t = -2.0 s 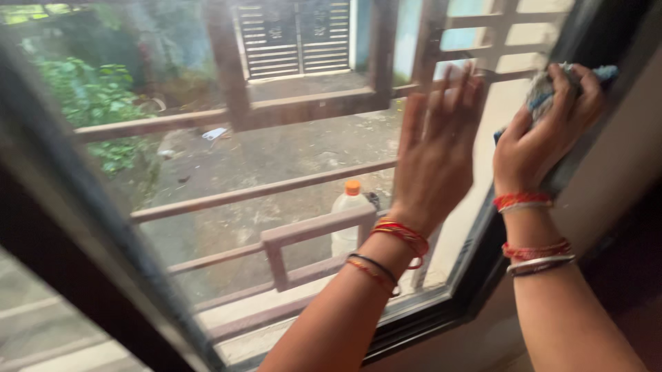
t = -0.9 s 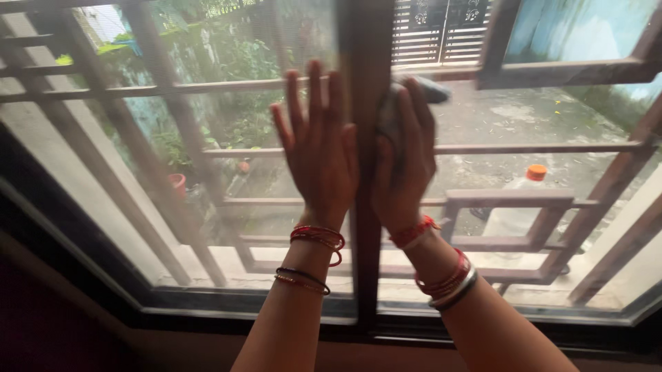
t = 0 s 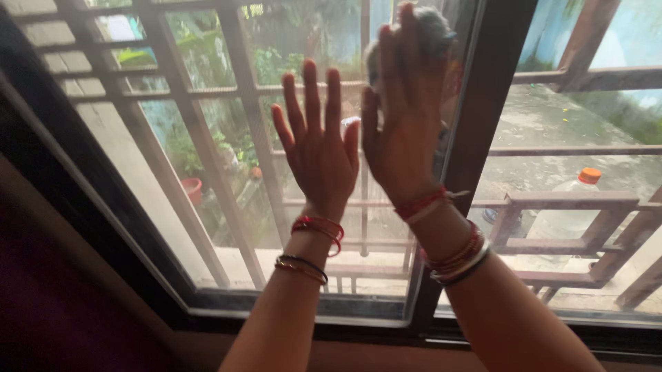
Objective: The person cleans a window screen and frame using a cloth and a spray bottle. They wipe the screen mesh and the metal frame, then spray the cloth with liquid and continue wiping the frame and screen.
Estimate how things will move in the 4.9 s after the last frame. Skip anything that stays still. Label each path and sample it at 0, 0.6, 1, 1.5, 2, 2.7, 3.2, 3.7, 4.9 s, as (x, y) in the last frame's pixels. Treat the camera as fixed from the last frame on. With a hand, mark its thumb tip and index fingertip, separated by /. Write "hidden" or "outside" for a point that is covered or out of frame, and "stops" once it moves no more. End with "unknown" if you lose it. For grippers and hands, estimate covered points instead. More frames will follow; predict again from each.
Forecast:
blue-grey cleaning cloth: (412, 46) (389, 31) (412, 42) (230, 58) (163, 50) (150, 60) (158, 64) (153, 70) (420, 55)
black-framed sliding glass pane: (269, 119) (269, 119) (269, 119) (269, 119) (269, 119) (269, 119) (281, 120) (266, 122) (465, 130)
left hand: (358, 115)/(337, 72) (336, 126)/(317, 85) (314, 129)/(300, 79) (197, 95)/(156, 47) (109, 75)/(48, 28) (72, 81)/outside (77, 100)/(29, 72) (63, 96)/(19, 73) (307, 86)/(276, 69)
right hand: (374, 91)/(381, 43) (335, 84)/(356, 33) (358, 61)/(389, 8) (203, 100)/(185, 46) (155, 93)/(112, 41) (147, 102)/(103, 54) (147, 103)/(112, 58) (147, 113)/(104, 64) (391, 97)/(393, 43)

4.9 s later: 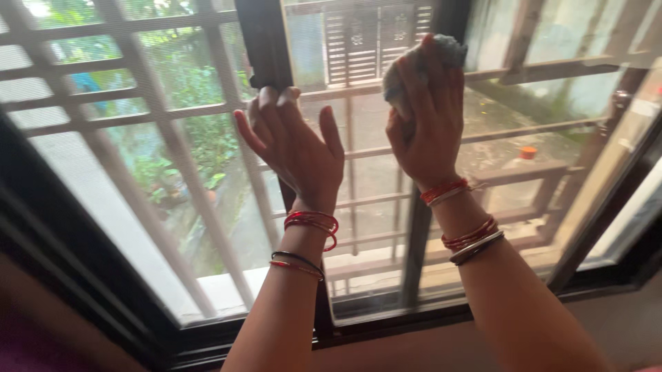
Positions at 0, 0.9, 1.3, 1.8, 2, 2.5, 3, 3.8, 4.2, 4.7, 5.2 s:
blue-grey cleaning cloth: (424, 69) (559, 68) (484, 86) (479, 19) (461, 73) (442, 22) (439, 169) (438, 173) (434, 191) (439, 113) (467, 100)
black-framed sliding glass pane: (460, 129) (557, 101) (544, 107) stops
left hand: (326, 102)/(293, 89) (427, 84)/(422, 64) (434, 74)/(383, 44) (418, 78)/(396, 47) (416, 79)/(398, 44) (416, 87)/(405, 48) (413, 103)/(407, 66) (405, 155)/(397, 122) (404, 158)/(398, 127) (405, 150)/(397, 117) (421, 144)/(409, 113)
right hand: (398, 107)/(401, 60) (527, 94)/(547, 48) (462, 110)/(464, 81) (455, 46)/(465, 3) (438, 97)/(452, 61) (440, 53)/(439, 10) (411, 191)/(429, 154) (417, 194)/(430, 163) (403, 211)/(423, 178) (423, 145)/(432, 99) (432, 135)/(457, 84)

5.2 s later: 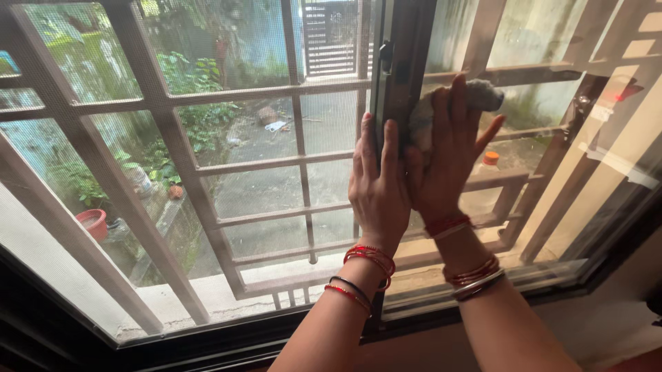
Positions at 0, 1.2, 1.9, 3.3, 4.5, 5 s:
blue-grey cleaning cloth: (453, 109) (489, 127) (317, 289) (333, 326) (344, 320) (337, 324)
left hand: (400, 153)/(389, 119) (426, 121)/(419, 69) (306, 300)/(314, 261) (303, 333)/(317, 303) stops
right hand: (413, 146)/(443, 89) (459, 147)/(485, 110) (315, 296)/(313, 289) (321, 335)/(327, 319) (346, 336)/(339, 320) (339, 337)/(333, 324)

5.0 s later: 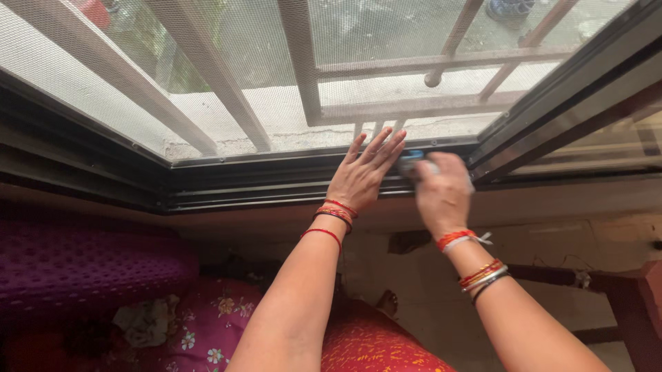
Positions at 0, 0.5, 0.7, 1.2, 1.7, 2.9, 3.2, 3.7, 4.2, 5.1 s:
blue-grey cleaning cloth: (423, 168) (428, 171) (433, 159) (427, 160) (420, 173) (434, 166) (403, 172) (402, 175) (411, 153) (425, 167)
left hand: (374, 169)/(402, 139) (377, 168)/(404, 135) (375, 166)/(406, 132) (376, 169)/(405, 136) (373, 172)/(400, 142) (375, 174)/(386, 145) (377, 177)/(389, 147) (375, 175)/(388, 144) stops
right hand: (422, 181)/(417, 167) (407, 183)/(402, 165) (432, 171)/(431, 153) (423, 178)/(424, 157) (422, 180)/(419, 168) (429, 182)/(438, 164) (409, 186)/(406, 170) (404, 185)/(407, 168) (401, 164)/(428, 145) (434, 169)/(436, 165)

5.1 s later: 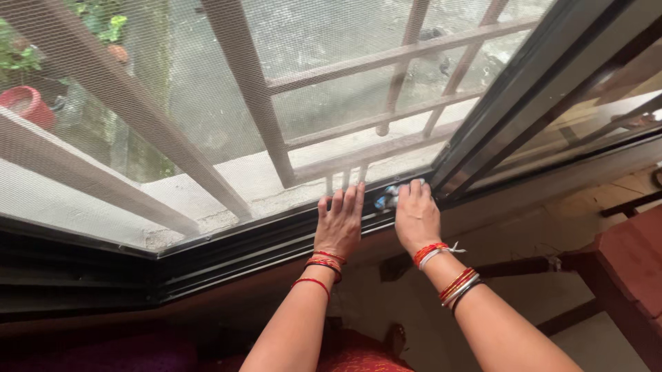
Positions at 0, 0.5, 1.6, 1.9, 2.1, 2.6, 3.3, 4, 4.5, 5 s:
blue-grey cleaning cloth: (397, 197) (388, 201) (378, 217) (389, 214) (395, 210) (393, 214) (390, 212) (339, 225) (325, 231) (330, 228)
left hand: (351, 212)/(358, 181) (351, 214)/(357, 182) (352, 213)/(360, 182) (351, 215)/(359, 184) (352, 213)/(360, 182) (352, 214)/(359, 183) (356, 221)/(359, 185) (322, 240)/(329, 206) (310, 241)/(319, 206) (301, 234)/(313, 198)
right hand: (405, 198)/(405, 194) (396, 212)/(392, 198) (377, 226)/(374, 216) (388, 224)/(384, 219) (390, 217)/(390, 214) (385, 217)/(390, 202) (370, 220)/(386, 199) (323, 233)/(334, 217) (314, 232)/(323, 218) (327, 226)/(333, 219)

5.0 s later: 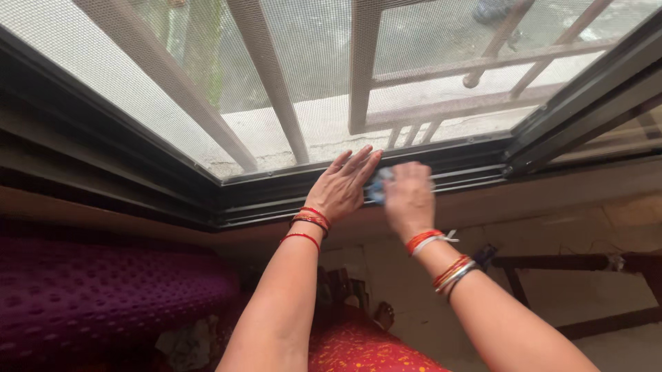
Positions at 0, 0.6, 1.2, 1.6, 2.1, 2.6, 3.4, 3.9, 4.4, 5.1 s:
blue-grey cleaning cloth: (388, 186) (389, 191) (383, 189) (352, 186) (361, 183) (365, 188) (338, 194) (348, 192) (338, 189) (316, 192)
left hand: (356, 188)/(376, 152) (355, 194)/(376, 157) (357, 194)/(374, 169) (346, 197)/(346, 167) (383, 203)/(382, 176) (365, 206)/(381, 186) (356, 208)/(359, 193) (363, 201)/(365, 188) (359, 196)/(359, 190) (337, 195)/(336, 190)
right hand: (385, 183)/(392, 177) (370, 186)/(379, 181) (370, 183)/(375, 177) (355, 189)/(357, 173) (420, 165)/(455, 150) (418, 169)/(457, 153) (411, 171)/(449, 155) (388, 180)/(423, 160) (382, 180)/(417, 160) (383, 178)/(417, 159)

